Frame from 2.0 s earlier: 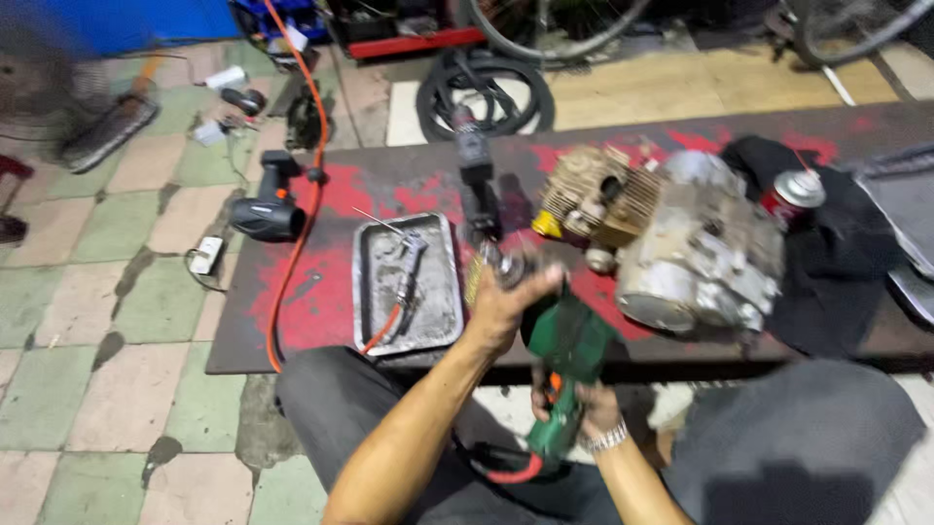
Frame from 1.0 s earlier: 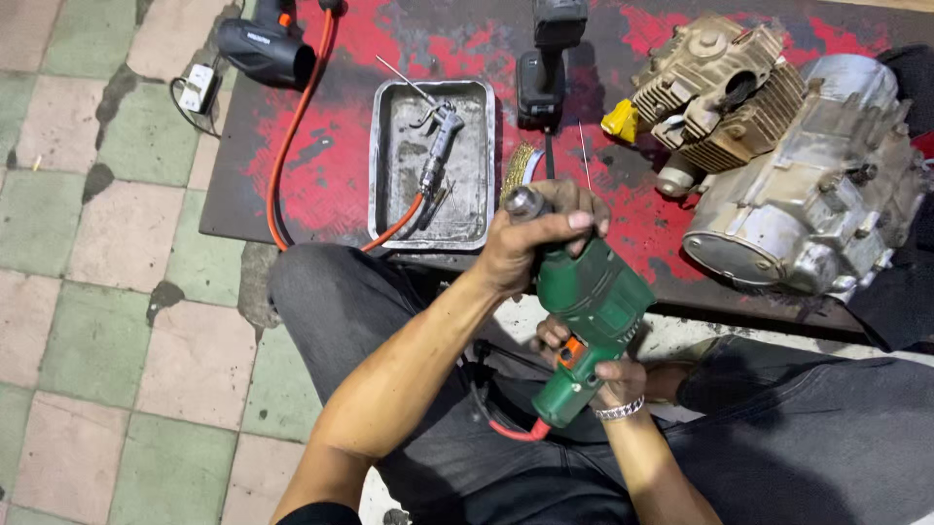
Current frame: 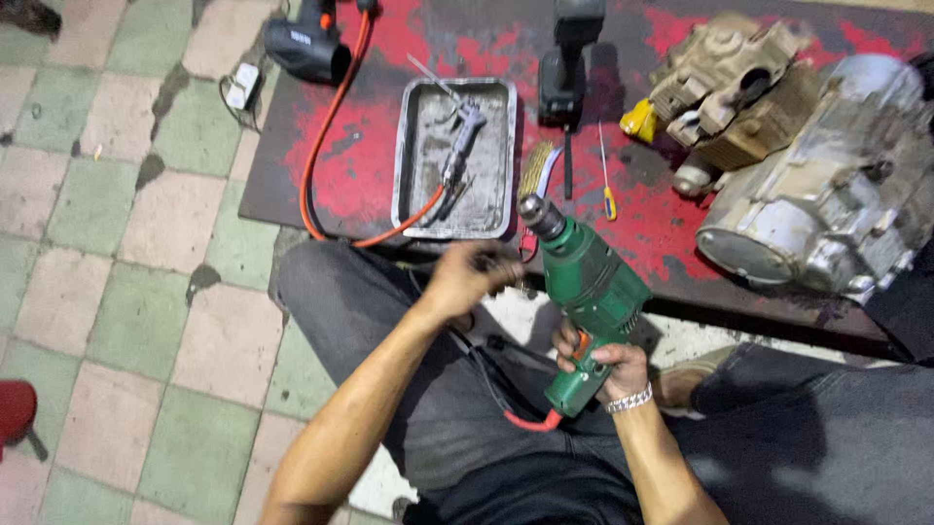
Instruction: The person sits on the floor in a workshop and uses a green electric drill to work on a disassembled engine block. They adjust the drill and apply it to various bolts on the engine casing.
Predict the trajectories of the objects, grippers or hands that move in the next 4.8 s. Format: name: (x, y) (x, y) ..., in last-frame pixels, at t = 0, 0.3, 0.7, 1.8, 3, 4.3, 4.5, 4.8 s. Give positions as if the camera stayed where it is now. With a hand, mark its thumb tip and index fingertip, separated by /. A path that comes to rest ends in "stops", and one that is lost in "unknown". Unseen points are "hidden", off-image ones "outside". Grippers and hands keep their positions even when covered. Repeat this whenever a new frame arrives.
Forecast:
green electric drill: (594, 286) (595, 280) (595, 277) (581, 277) (574, 304) (574, 321) (556, 316) (549, 313)
small wire brush drill bit: (493, 262) (503, 174) (517, 171) (510, 152) (520, 213) (512, 234) (490, 228) (506, 232)
left hand: (520, 273)/(516, 258) (493, 170)/(506, 154) (515, 176)/(515, 153) (527, 174)/(532, 168) (597, 250)/(573, 262) (586, 274)/(562, 280) (564, 272)/(540, 276) (571, 262)/(547, 270)
right hand: (603, 354)/(568, 310) (604, 351)/(574, 319) (607, 350)/(573, 318) (580, 352)/(563, 319) (609, 358)/(591, 366) (608, 363)/(584, 371) (588, 360)/(544, 347) (537, 341)/(536, 335)

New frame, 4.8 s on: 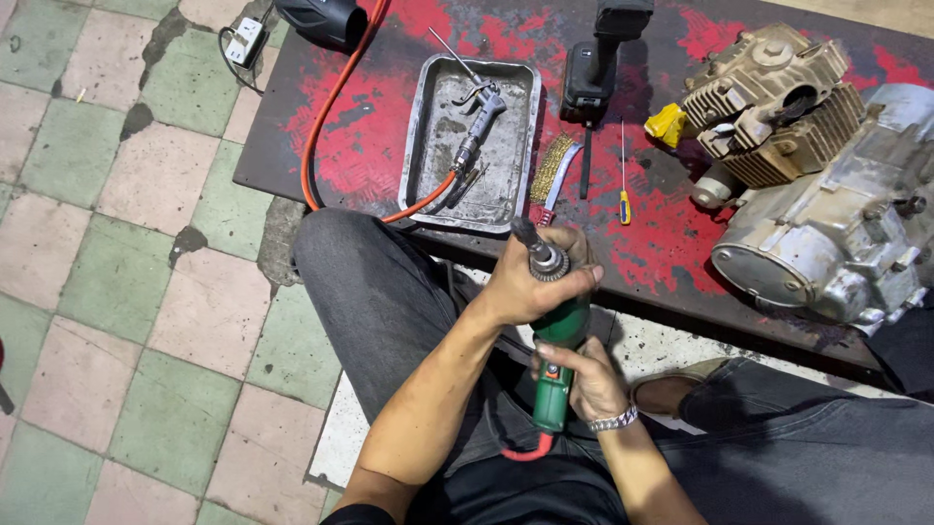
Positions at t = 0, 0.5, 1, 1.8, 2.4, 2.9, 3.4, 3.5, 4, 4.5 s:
green electric drill: (562, 321) (563, 317) (561, 313) (566, 307) (562, 307) (566, 308) (566, 309) (566, 310) (558, 292) (578, 299)
small wire brush drill bit: (524, 232) (536, 239) (516, 216) (519, 205) (520, 212) (508, 216) (513, 212) (513, 211) (447, 190) (437, 186)
left hand: (596, 273)/(569, 278) (595, 265)/(578, 276) (599, 256)/(578, 261) (602, 263)/(578, 247) (589, 245)/(577, 262) (579, 240)/(575, 256) (580, 242)/(572, 258) (580, 242)/(574, 259) (531, 211)/(520, 232) (508, 199)/(507, 219)
right hand: (543, 347)/(541, 339) (540, 361)/(543, 352) (539, 357)/(542, 344) (549, 352)/(552, 330) (539, 354)/(547, 332) (542, 352)/(551, 332) (542, 353)/(549, 337) (543, 351)/(549, 333) (578, 352)/(562, 324) (586, 374)/(564, 323)

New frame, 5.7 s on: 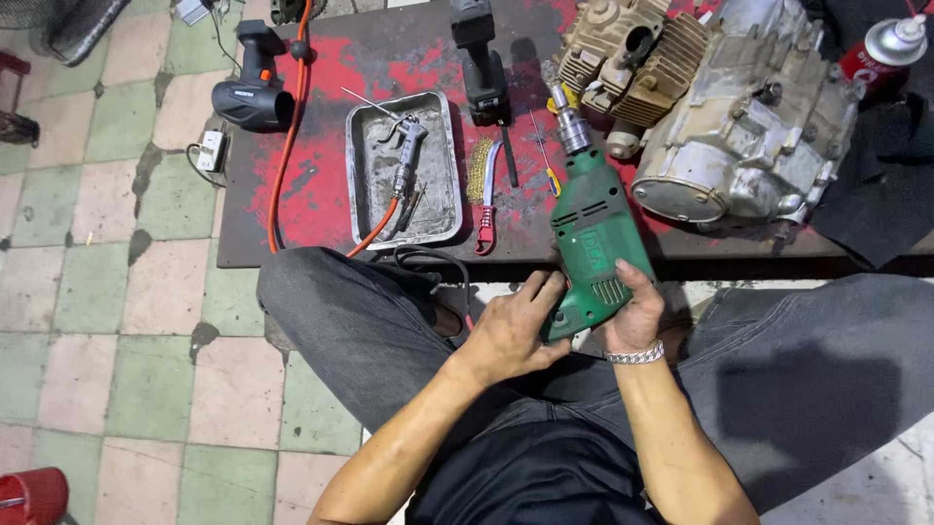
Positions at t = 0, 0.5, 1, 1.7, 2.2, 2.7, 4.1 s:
green electric drill: (594, 236) (598, 238) (581, 238) (593, 184) (562, 163) (556, 163) (578, 202)
small wire brush drill bit: (550, 74) (550, 90) (564, 91) (672, 92) (658, 80) (657, 78) (657, 126)
left hand: (568, 344)/(561, 272) (565, 326)/(565, 281) (586, 227)/(569, 196) (616, 220)/(579, 169) (566, 172)/(555, 160) (555, 164)/(548, 160) (574, 209)/(555, 192)
right hand: (625, 265)/(590, 234) (629, 262)/(585, 237) (641, 276)/(618, 224) (639, 143)/(610, 155) (609, 120)/(571, 142) (602, 114)/(573, 150) (619, 166)/(581, 181)

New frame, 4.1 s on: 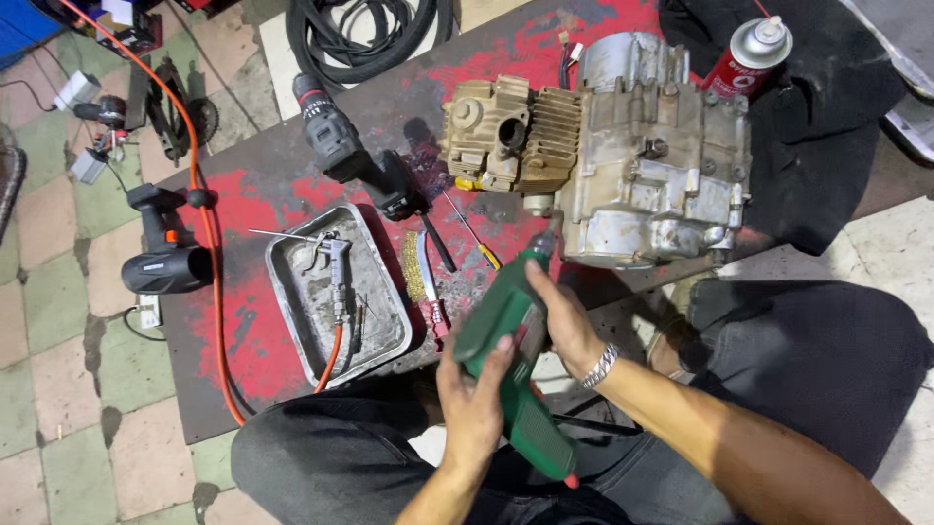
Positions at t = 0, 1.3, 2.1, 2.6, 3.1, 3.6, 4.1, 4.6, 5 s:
green electric drill: (506, 321) (537, 331) (544, 319) (551, 312) (584, 293) (626, 286) (631, 295) (643, 285) (628, 317)
small wire brush drill bit: (556, 222) (592, 207) (592, 195) (619, 183) (660, 182) (680, 161) (677, 165) (705, 165) (700, 200)
left hand: (501, 347)/(480, 319) (543, 354)/(518, 325) (555, 343)/(526, 316) (554, 337)/(530, 305) (576, 327)/(550, 293) (658, 316)/(608, 275) (664, 330)/(604, 288) (684, 315)/(624, 271) (668, 350)/(614, 304)
right hand: (535, 268)/(505, 287) (570, 278)/(540, 293) (577, 265)/(544, 276) (593, 262)/(559, 265) (632, 250)/(588, 263) (669, 234)/(625, 233) (674, 245)/(631, 242) (692, 237)/(646, 232) (678, 272)/(629, 268)

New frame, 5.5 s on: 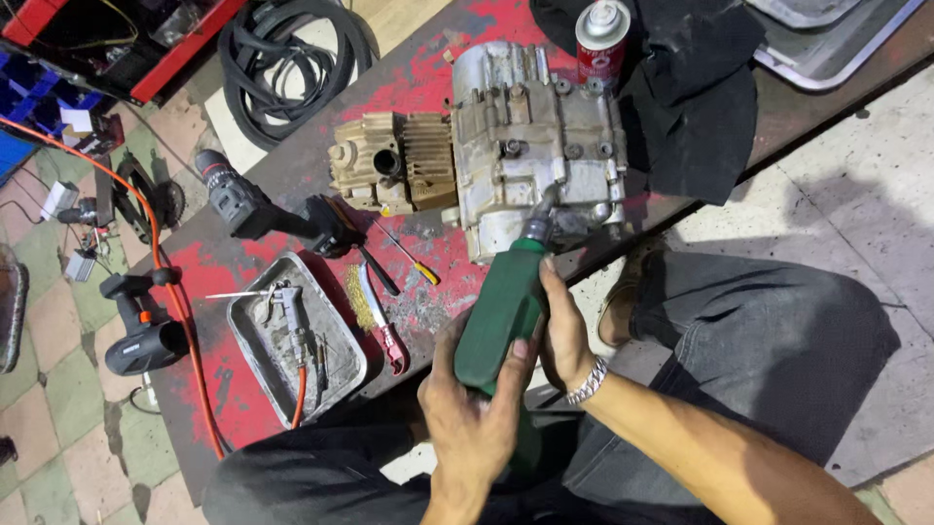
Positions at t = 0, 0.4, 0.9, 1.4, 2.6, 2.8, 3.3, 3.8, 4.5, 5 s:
green electric drill: (502, 318) (501, 326) (485, 343) (483, 347) (650, 337) (659, 351) (654, 376) (581, 353) (519, 362) (473, 346)
small wire brush drill bit: (549, 197) (554, 212) (528, 231) (528, 242) (535, 231) (527, 247) (522, 261) (473, 245) (452, 252) (445, 235)
left hand: (518, 342)/(474, 309) (513, 355)/(479, 326) (496, 372)/(460, 340) (498, 369)/(456, 336) (612, 279)/(628, 286) (618, 300)/(628, 300) (610, 316)/(612, 320) (553, 303)/(569, 303) (495, 318)/(535, 306) (452, 302)/(498, 301)
right hand: (549, 262)/(509, 266) (550, 274)/(509, 282) (528, 289)/(490, 299) (533, 294)/(496, 291) (640, 363)/(648, 333) (642, 385)/(657, 352) (636, 410)/(660, 370) (549, 395)/(581, 346) (484, 441)/(529, 335) (454, 365)/(496, 308)

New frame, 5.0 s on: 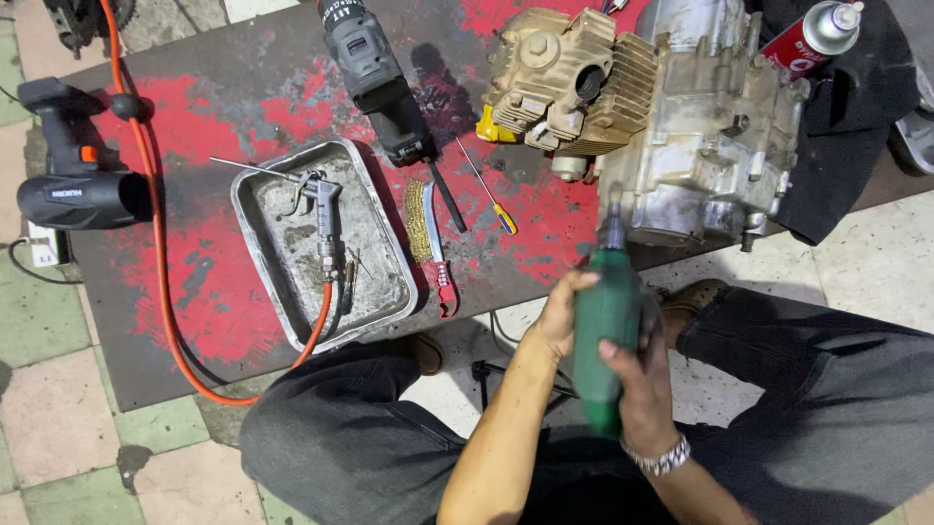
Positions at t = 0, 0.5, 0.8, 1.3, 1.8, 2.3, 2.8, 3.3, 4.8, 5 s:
green electric drill: (607, 324) (576, 279) (591, 291) (578, 297) (604, 306) (598, 325) (577, 304) (579, 279) (582, 272) (580, 265)
small wire brush drill bit: (614, 195) (604, 169) (629, 173) (599, 187) (631, 171) (629, 196) (632, 171) (637, 153) (559, 131) (568, 119)
left hand: (593, 270)/(639, 284) (579, 221)/(597, 228) (596, 219)/(618, 226) (581, 231)/(598, 241) (605, 244)/(626, 242) (604, 263)/(621, 266) (585, 238)/(608, 257) (579, 213)/(614, 228) (556, 200)/(577, 199) (556, 193)/(576, 200)
right hand: (608, 343)/(636, 290) (580, 290)/(600, 254) (599, 297)/(618, 261) (591, 295)/(583, 281) (621, 328)/(630, 284) (614, 346)/(627, 299) (575, 320)/(631, 280) (570, 291)/(637, 259) (601, 281)/(603, 225) (598, 276)/(604, 222)

